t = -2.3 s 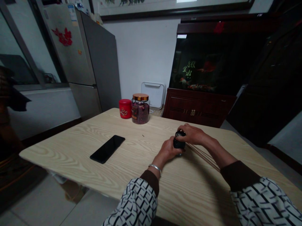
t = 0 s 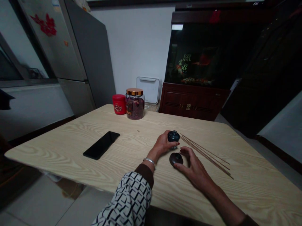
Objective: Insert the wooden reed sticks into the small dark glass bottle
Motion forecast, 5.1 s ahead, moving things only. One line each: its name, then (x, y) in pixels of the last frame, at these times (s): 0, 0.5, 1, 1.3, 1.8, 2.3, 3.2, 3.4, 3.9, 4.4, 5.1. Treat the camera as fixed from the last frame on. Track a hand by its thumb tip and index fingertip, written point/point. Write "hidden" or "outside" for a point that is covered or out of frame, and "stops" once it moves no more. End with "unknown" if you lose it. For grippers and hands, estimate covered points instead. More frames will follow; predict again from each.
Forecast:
wooden reed stick: (206, 149) (203, 148) (207, 123) (203, 112) (193, 113) (185, 116) stops
wooden reed stick: hidden hidden hidden hidden hidden hidden (200, 149) (199, 148) (204, 123) (205, 115) (202, 113)
right hand: (178, 162)/(182, 150) (208, 148)/(206, 152) (207, 128)/(207, 129) (197, 116)/(197, 115) (187, 119)/(187, 118) (178, 126)/(178, 126) (203, 147)/(202, 149) (202, 144)/(201, 147) (201, 124)/(202, 122) (194, 120)/(194, 119) (191, 120)/(191, 118)

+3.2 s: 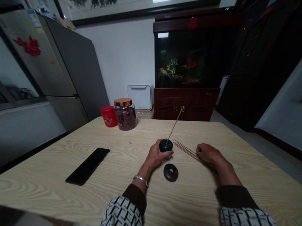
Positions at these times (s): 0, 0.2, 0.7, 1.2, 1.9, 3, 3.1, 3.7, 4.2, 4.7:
wooden reed stick: (197, 154) (196, 153) (194, 127) (194, 119) (190, 118) (178, 121) (178, 121) (178, 121) (178, 121) hidden
wooden reed stick: hidden hidden hidden hidden hidden (194, 154) (193, 149) (200, 123) (185, 122) (177, 125)
right hand: (199, 152)/(199, 154) (197, 149)/(198, 153) (191, 130)/(192, 127) (182, 127)/(183, 125) (180, 127)/(180, 125) (193, 155)/(196, 157) (193, 150)/(196, 153) (192, 127)/(193, 127) (178, 129)/(178, 129) (174, 135)/(174, 136)

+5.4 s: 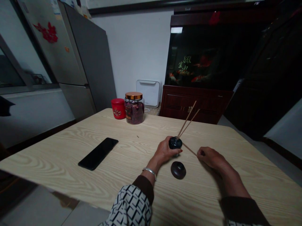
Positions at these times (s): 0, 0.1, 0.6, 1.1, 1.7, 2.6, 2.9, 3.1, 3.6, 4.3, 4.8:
wooden reed stick: (199, 157) (199, 157) (223, 128) (217, 121) (188, 120) (188, 120) (188, 120) (188, 120) (188, 120) hidden hidden
wooden reed stick: hidden hidden hidden hidden hidden (200, 159) (197, 149) (205, 140) (219, 120) (190, 121) (191, 121)
right hand: (200, 156)/(199, 157) (200, 156)/(199, 157) (220, 131)/(221, 131) (208, 125)/(211, 126) (184, 133)/(184, 135) (202, 159)/(200, 160) (199, 151)/(198, 152) (204, 139)/(204, 138) (207, 124)/(209, 124) (182, 131)/(182, 133) unknown

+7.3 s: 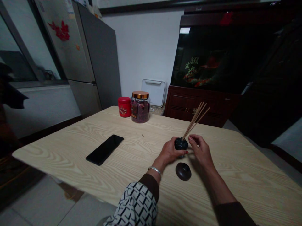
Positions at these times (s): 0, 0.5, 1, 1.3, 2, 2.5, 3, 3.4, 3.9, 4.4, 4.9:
small dark glass bottle: (181, 146) (180, 140) (181, 135) (181, 135) (181, 135) (181, 135) (181, 141) (181, 147) stops
round dark bottle lid: (183, 171) (183, 171) (183, 171) (183, 171) (183, 171) (183, 171) (183, 171) (183, 171) (183, 171) (189, 165) (182, 137)
bunch of wooden reed sticks: (195, 121) (195, 116) (194, 112) (194, 112) (194, 112) (194, 112) (193, 119) (223, 107) (208, 159) stops
left hand: (187, 153)/(181, 140) (181, 152)/(173, 133) (175, 146)/(175, 140) (189, 128)/(188, 106) (177, 143)/(173, 106) (178, 136)/(175, 128) (182, 150)/(175, 133) (187, 155)/(181, 141) stops
right hand: (189, 138)/(190, 137) (179, 140)/(183, 134) (186, 145)/(188, 141) (225, 129)/(217, 107) (266, 150)/(250, 111) (192, 137)/(193, 131) (178, 141)/(181, 134) (206, 113)/(199, 120) (212, 164)/(215, 167) (185, 172)/(181, 153) (180, 137)/(184, 133)

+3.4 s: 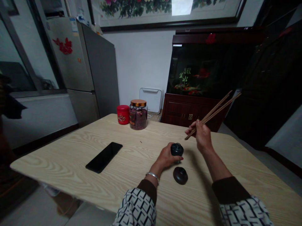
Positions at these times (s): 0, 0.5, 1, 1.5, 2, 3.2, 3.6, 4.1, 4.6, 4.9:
round dark bottle lid: (180, 175) (180, 175) (185, 168) (177, 142) (177, 141) (177, 143) (177, 144) (181, 145) stops
bunch of wooden reed sticks: (211, 114) (204, 163) (205, 165) (205, 166) stops
left hand: (183, 159)/(177, 147) (182, 159)/(177, 146) (181, 159)/(177, 146) (182, 160)/(176, 146) (181, 159)/(177, 148) (181, 160)/(177, 147) (181, 161)/(177, 147) (172, 161)/(167, 163) (170, 77)/(171, 116) (167, 123)/(170, 151)
right hand: (197, 120)/(191, 126) (206, 168)/(210, 170) (181, 175)/(177, 157) (175, 142)/(179, 139) (170, 141)/(178, 138) (176, 148)/(173, 139) (175, 146)/(175, 140) (189, 166)/(194, 177) (276, 84)/(256, 128) (241, 125)/(233, 158)

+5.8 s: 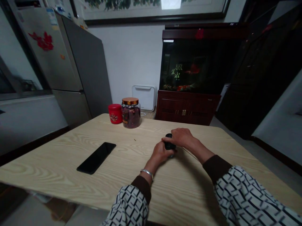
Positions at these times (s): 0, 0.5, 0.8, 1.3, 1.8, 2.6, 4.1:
round dark bottle lid: (169, 137) (170, 138) (170, 138) (171, 138) (182, 148) (173, 173) (173, 173)
right hand: (161, 138)/(173, 138) (168, 142)/(167, 130) (168, 146)/(165, 130) (168, 142)/(169, 133) (180, 154)/(181, 143) (201, 155)/(199, 157) (186, 123)/(191, 121)

